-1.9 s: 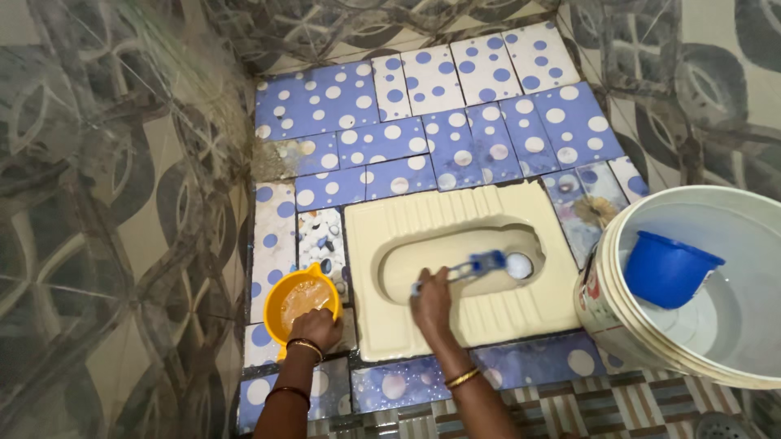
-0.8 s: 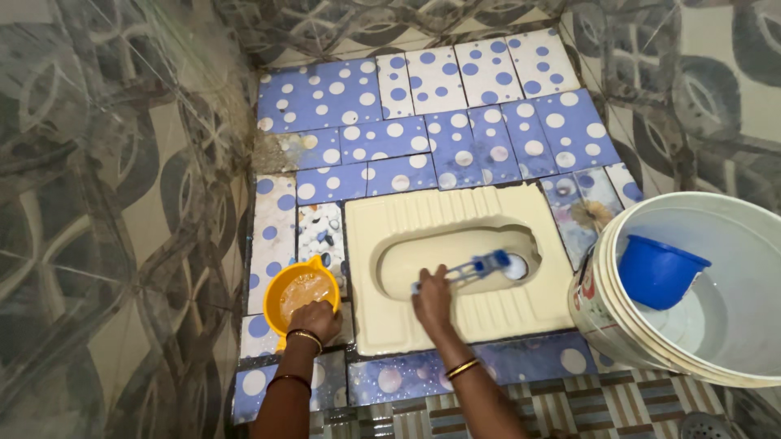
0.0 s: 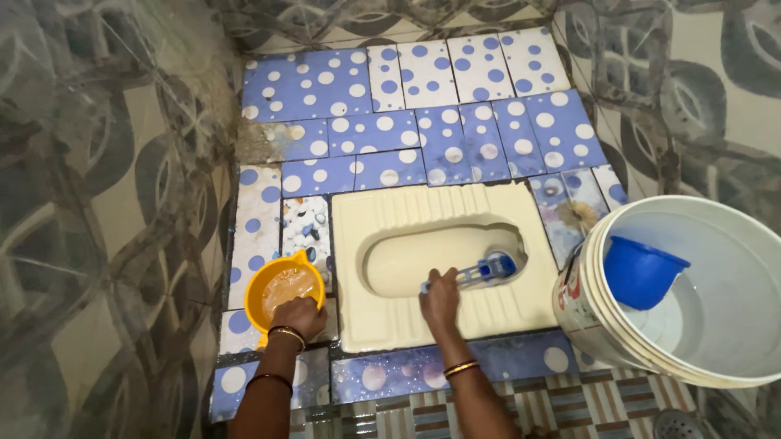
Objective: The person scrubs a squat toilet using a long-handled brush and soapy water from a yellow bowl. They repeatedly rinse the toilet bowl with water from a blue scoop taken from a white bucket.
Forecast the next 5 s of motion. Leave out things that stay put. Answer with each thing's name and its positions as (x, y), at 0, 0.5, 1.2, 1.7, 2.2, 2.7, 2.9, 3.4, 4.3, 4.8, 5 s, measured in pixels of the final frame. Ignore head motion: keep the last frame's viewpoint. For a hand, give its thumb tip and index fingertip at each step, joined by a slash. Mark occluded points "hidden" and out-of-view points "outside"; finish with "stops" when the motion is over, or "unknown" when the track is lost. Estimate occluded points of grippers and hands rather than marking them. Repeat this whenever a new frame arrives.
blue long-handled toilet brush: (466, 276) (396, 274) (419, 264) (368, 292) (401, 280) (456, 270) (364, 296) (418, 285) (401, 271) (372, 281) (428, 275)
right hand: (428, 285)/(430, 278) (374, 305)/(371, 288) (400, 277)/(401, 268) (343, 337)/(338, 321) (375, 300)/(373, 287) (414, 277)/(411, 270) (348, 335)/(344, 315) (388, 307)/(383, 295) (366, 290)/(364, 276) (352, 313)/(348, 293) (394, 294)/(389, 276)

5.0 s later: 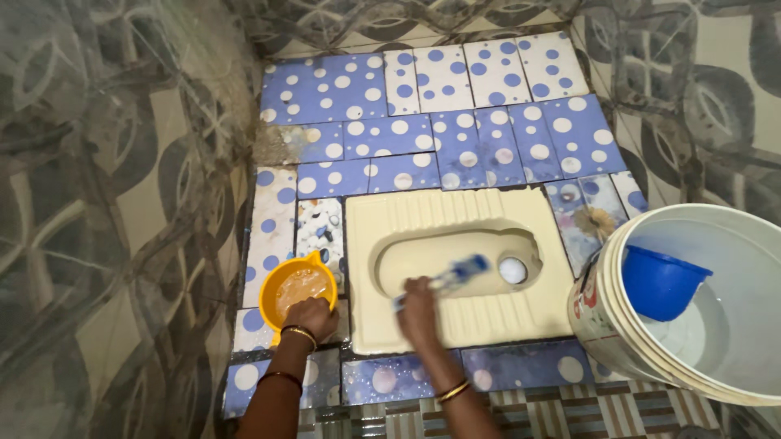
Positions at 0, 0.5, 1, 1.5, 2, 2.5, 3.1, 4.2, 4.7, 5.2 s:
blue long-handled toilet brush: (441, 283) (400, 274) (474, 273) (466, 279) (449, 298) (452, 280) (451, 282) (483, 270) (418, 278) (400, 286)
right hand: (406, 301)/(402, 282) (382, 269)/(376, 272) (494, 265)/(482, 268) (497, 271)/(484, 275) (484, 307)/(471, 305) (477, 276)/(467, 274) (460, 267)/(454, 271) (499, 267)/(495, 267) (425, 273)/(426, 272) (394, 286)/(393, 280)

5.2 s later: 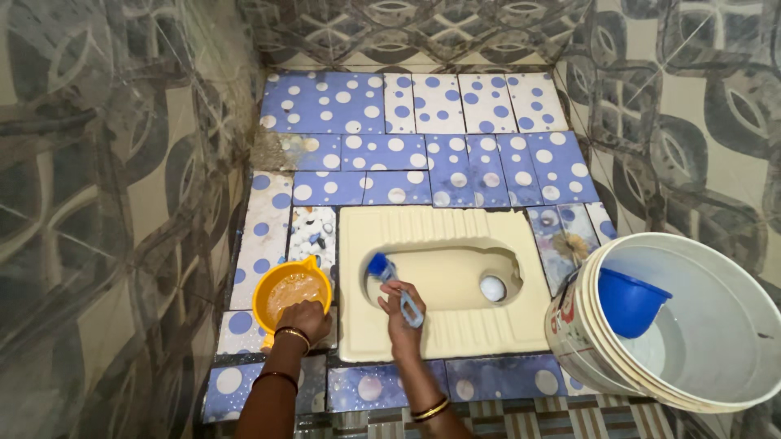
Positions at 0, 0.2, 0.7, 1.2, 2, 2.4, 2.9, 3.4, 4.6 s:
blue long-handled toilet brush: (397, 290) (392, 300) (398, 342) (399, 284) (444, 266) (384, 275) (473, 257) (526, 262) (478, 257)
right hand: (391, 290)/(390, 285) (385, 319)/(382, 299) (386, 348)/(387, 352) (427, 354)/(420, 317) (459, 320)/(461, 288) (398, 331)/(397, 299) (462, 297)/(467, 275) (502, 310)/(515, 281) (485, 309)/(483, 284)

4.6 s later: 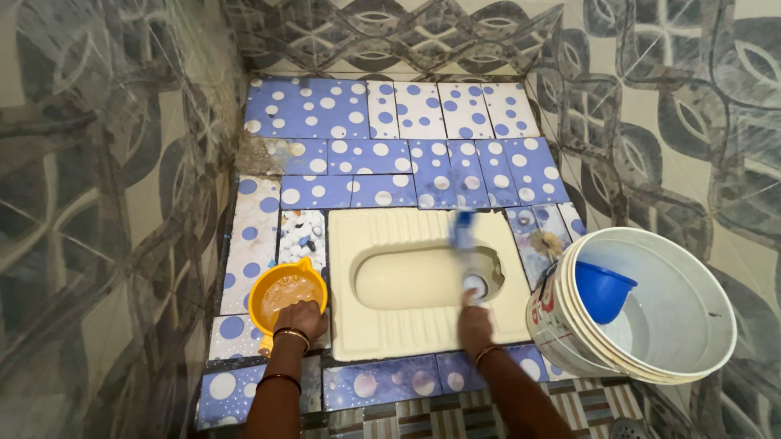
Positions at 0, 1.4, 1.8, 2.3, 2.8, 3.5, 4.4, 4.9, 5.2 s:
blue long-handled toilet brush: (467, 260) (367, 256) (469, 256) (457, 255) (407, 270) (450, 270) (506, 313) (506, 318) (437, 329)
right hand: (474, 309)/(473, 285) (366, 252)/(369, 254) (446, 243)/(449, 245) (443, 243)/(448, 244) (409, 260)/(405, 259) (449, 260)/(451, 258) (534, 356)/(524, 329) (524, 354)/(523, 330) (483, 392)/(474, 360)

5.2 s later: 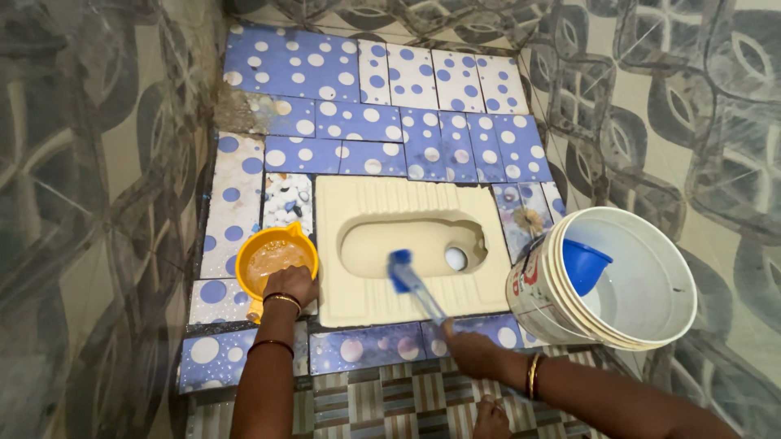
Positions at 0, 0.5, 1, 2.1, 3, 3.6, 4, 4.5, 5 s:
blue long-handled toilet brush: (423, 296) (490, 299) (398, 228) (479, 230) (377, 234) (454, 230) (403, 230) (481, 253) (427, 284)
left hand: (315, 280)/(304, 281) (317, 279)/(307, 280) (318, 280)/(307, 282) (317, 282)/(306, 284) (316, 282)/(303, 286) (315, 281)/(301, 286) (316, 279)/(299, 284) (315, 283)/(301, 285) (437, 274)/(446, 282)
right hand: (465, 356)/(458, 326) (507, 373)/(514, 336) (424, 282)/(418, 255) (456, 273)/(464, 251) (387, 286)/(390, 258) (448, 264)/(463, 244) (417, 280)/(421, 253) (489, 273)/(484, 250) (463, 333)/(450, 296)

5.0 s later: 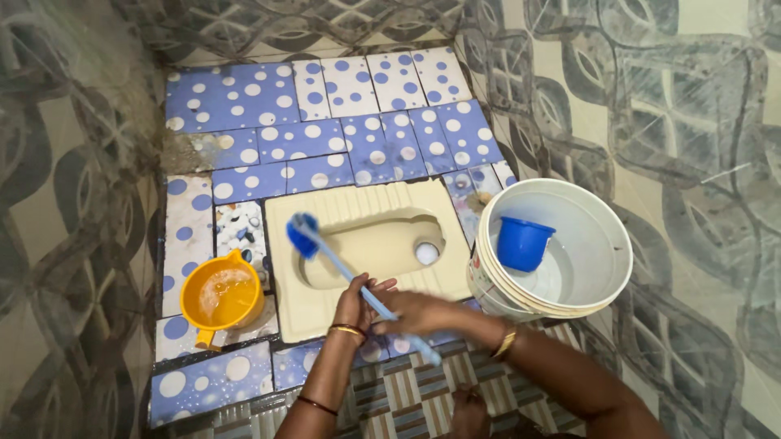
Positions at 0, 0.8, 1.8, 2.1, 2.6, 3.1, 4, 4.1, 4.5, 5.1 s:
blue long-handled toilet brush: (358, 287) (376, 311) (393, 303) (385, 307) (359, 299) (280, 294) (265, 287) (266, 287) (262, 290) (251, 287)
blue plastic scoop mug: (522, 243) (509, 249) (432, 212) (468, 196) (536, 196) (516, 275) (495, 227) (458, 219) (466, 166) (376, 237)
left hand: (365, 275)/(378, 282) (384, 290)/(395, 297) (400, 283)/(402, 284) (397, 294)/(396, 282) (369, 287)/(370, 280) (287, 298)/(285, 274) (275, 285)/(276, 266) (274, 284)/(273, 262) (271, 282)/(270, 263) (261, 279)/(250, 259)
right hand: (384, 329)/(370, 295) (519, 249)/(516, 234) (414, 253)/(414, 249) (433, 236)/(432, 230) (488, 210)/(498, 188) (510, 270)/(507, 249) (481, 227)/(485, 210) (444, 229)/(455, 215) (465, 188)/(472, 179) (407, 272)/(404, 264)

